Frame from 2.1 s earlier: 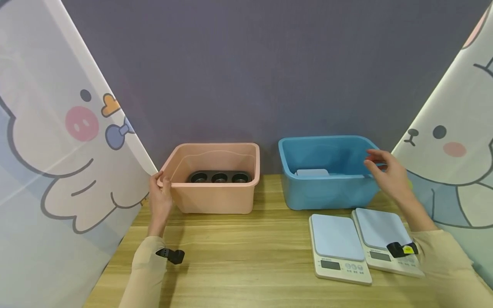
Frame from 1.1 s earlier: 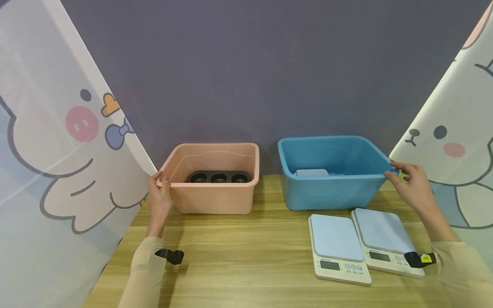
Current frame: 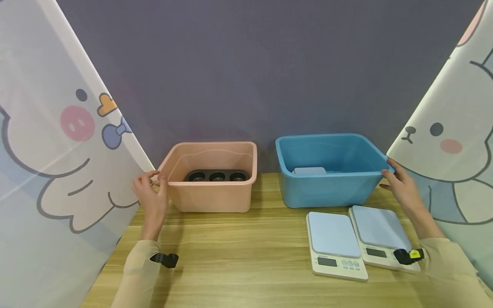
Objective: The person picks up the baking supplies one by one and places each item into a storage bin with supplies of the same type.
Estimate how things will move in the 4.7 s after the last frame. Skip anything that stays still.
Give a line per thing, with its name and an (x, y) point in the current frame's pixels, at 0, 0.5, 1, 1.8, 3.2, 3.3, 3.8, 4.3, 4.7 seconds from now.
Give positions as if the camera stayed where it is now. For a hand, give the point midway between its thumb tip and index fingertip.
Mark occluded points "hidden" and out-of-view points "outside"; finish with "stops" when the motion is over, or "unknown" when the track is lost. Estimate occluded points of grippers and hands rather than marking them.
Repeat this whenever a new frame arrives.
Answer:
left hand: (155, 176) (187, 186) (218, 190) (250, 201) (302, 216) (304, 217) (315, 220) (316, 226) (314, 226)

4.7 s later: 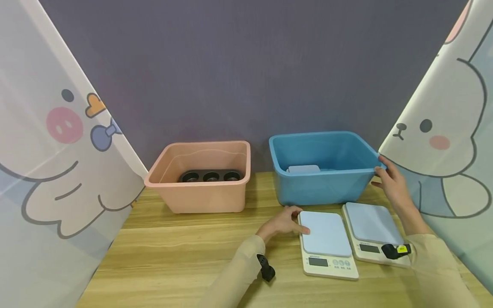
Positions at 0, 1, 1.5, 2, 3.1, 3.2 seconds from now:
white digital kitchen scale: (327, 243) (322, 229) (324, 214) (322, 189) (319, 150) (318, 147)
left hand: (309, 224) (307, 211) (306, 195) (302, 170) (299, 130) (298, 127)

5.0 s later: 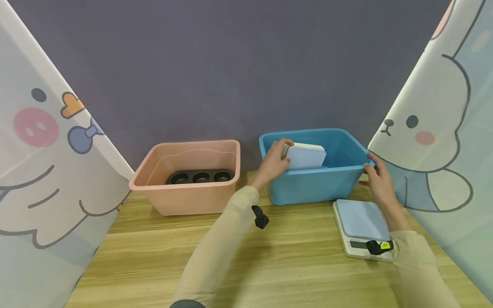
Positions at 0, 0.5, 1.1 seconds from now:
white digital kitchen scale: (303, 163) (300, 164) (293, 168)

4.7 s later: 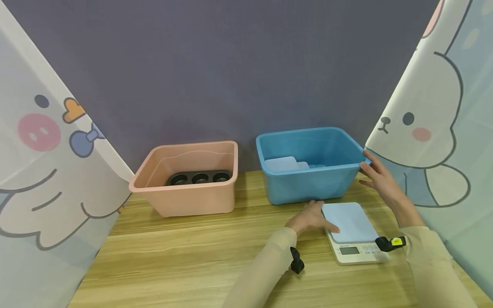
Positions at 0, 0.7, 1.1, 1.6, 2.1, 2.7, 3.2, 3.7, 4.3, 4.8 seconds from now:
white digital kitchen scale: (351, 231) (338, 236) (329, 232) (324, 228) (320, 226) (316, 218) (318, 211) (319, 196) (315, 173) (313, 151)
left hand: (336, 218) (321, 224) (311, 218) (308, 213) (308, 210) (305, 203) (306, 195) (304, 180) (299, 157) (296, 135)

